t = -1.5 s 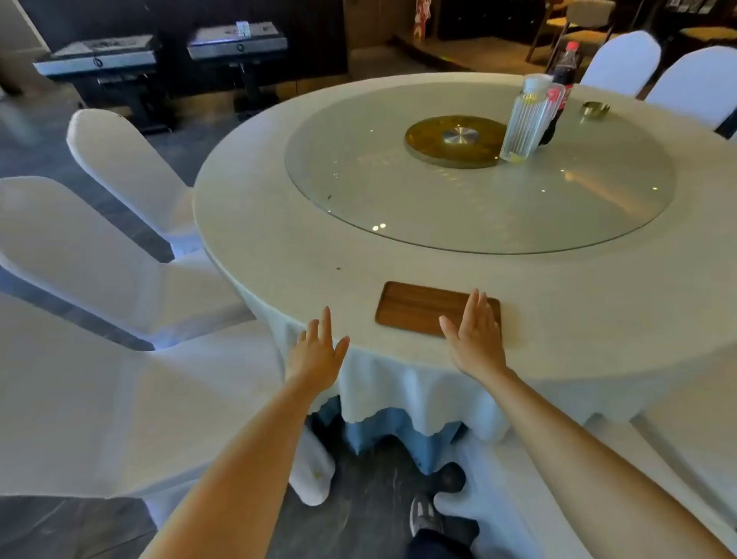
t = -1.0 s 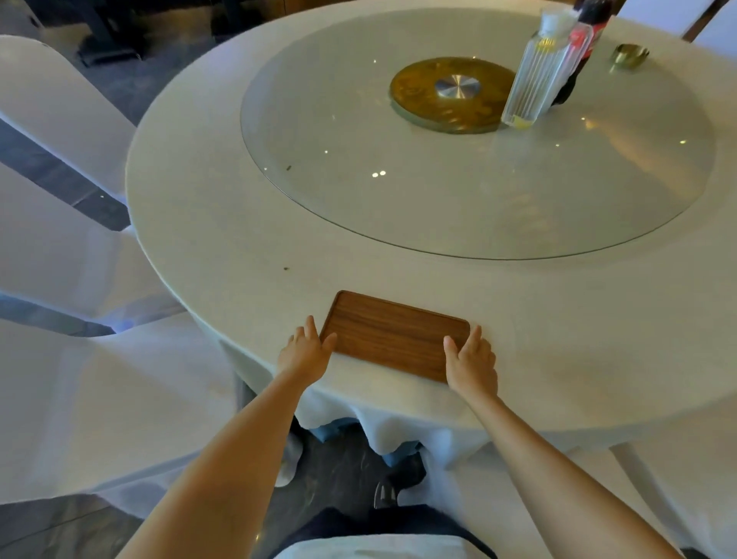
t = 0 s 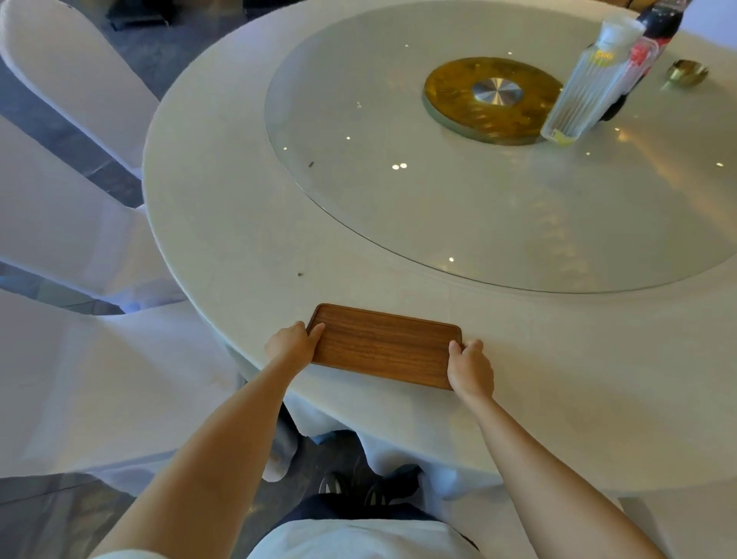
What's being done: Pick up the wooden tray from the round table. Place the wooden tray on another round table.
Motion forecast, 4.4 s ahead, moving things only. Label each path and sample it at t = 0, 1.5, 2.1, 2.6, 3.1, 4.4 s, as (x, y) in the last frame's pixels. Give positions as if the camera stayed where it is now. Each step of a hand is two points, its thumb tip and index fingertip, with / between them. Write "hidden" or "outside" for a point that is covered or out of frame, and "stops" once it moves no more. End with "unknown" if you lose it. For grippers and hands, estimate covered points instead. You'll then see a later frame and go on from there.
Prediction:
wooden tray with straight grain: (385, 346) outside outside outside outside outside
left hand: (320, 320)/(303, 343) outside outside outside outside outside
right hand: (458, 340)/(466, 349) outside outside outside outside outside

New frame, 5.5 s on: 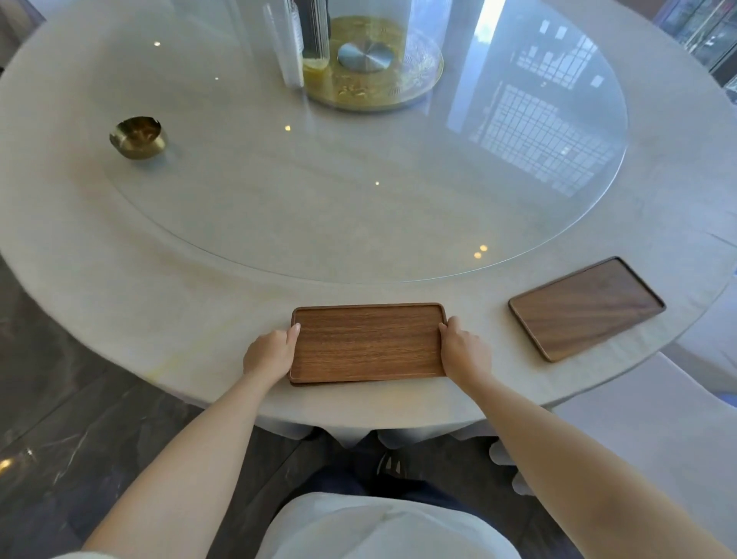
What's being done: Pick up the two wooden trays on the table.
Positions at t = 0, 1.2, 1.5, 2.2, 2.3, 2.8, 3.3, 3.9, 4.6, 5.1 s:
wooden tray with diagonal grain: (586, 308) (586, 308) (586, 308) (575, 299) (567, 293) (456, 303) (375, 338) (370, 342) (370, 343) (373, 337)
left hand: (293, 322)/(284, 353) (472, 284)/(456, 303) (516, 295)/(488, 312) (499, 284)/(479, 298) (487, 277)/(470, 293) (367, 281)/(362, 301) (293, 311)/(284, 324) (288, 316)/(280, 324) (303, 321)/(286, 341) (326, 320)/(299, 341)
right hand: (443, 322)/(451, 337) (603, 297)/(610, 299) (652, 276)/(654, 276) (643, 267)/(647, 284) (636, 261)/(640, 279) (528, 269)/(526, 286) (451, 310)/(456, 324) (446, 314)/(453, 323) (441, 319)/(452, 335) (437, 319)/(449, 339)

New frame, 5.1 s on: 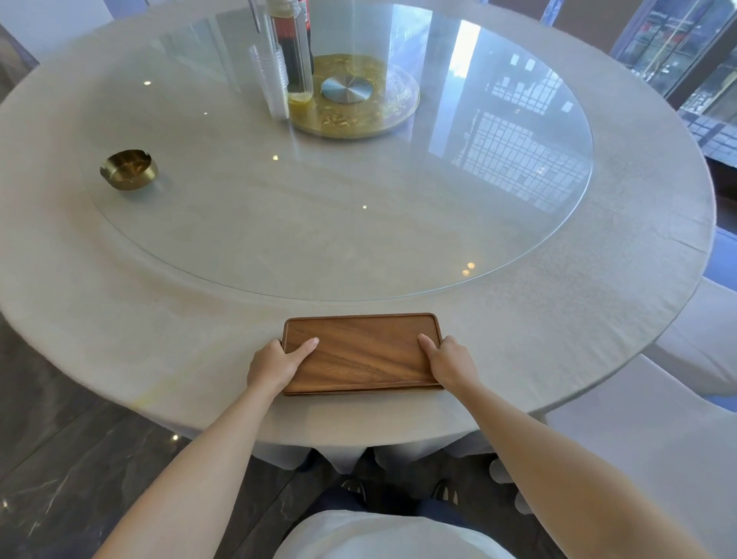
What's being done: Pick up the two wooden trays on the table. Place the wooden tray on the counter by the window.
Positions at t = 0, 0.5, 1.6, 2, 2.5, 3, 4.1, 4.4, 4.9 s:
wooden tray with straight grain: hidden (473, 354) outside outside outside outside outside outside outside
wooden tray with diagonal grain: (363, 353) (488, 319) outside outside outside outside outside outside outside
left hand: (315, 338)/(289, 361) (450, 280)/(415, 291) outside outside outside outside outside outside outside
right hand: (425, 332)/(439, 352) (578, 339)/(578, 360) unknown

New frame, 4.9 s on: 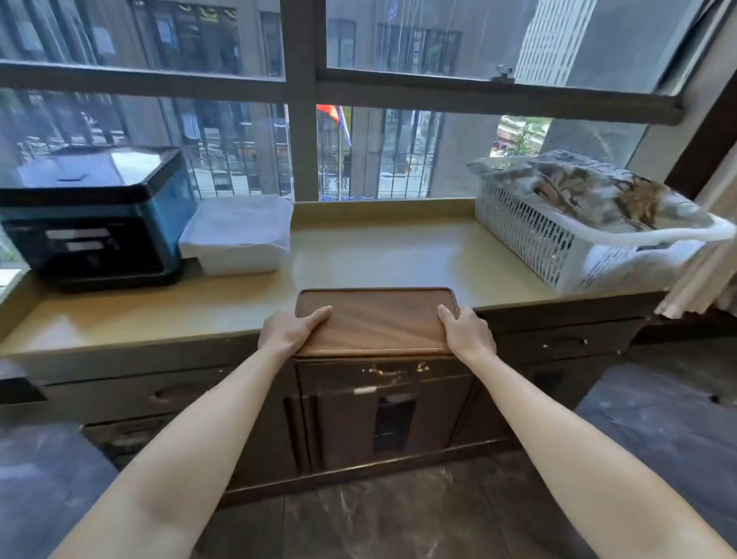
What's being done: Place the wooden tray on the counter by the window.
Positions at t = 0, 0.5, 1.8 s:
wooden tray with straight grain: (375, 356) (382, 270) (370, 240)
dark wooden tray: (375, 360) (383, 272) (370, 241)
wooden tray with diagonal grain: (375, 322) (380, 248) (367, 225)
left hand: (331, 304)/(305, 329) (349, 235)/(330, 255) (340, 215)/(325, 230)
right hand: (444, 303)/(455, 313) (424, 233)/(430, 245) (398, 215)/(404, 226)

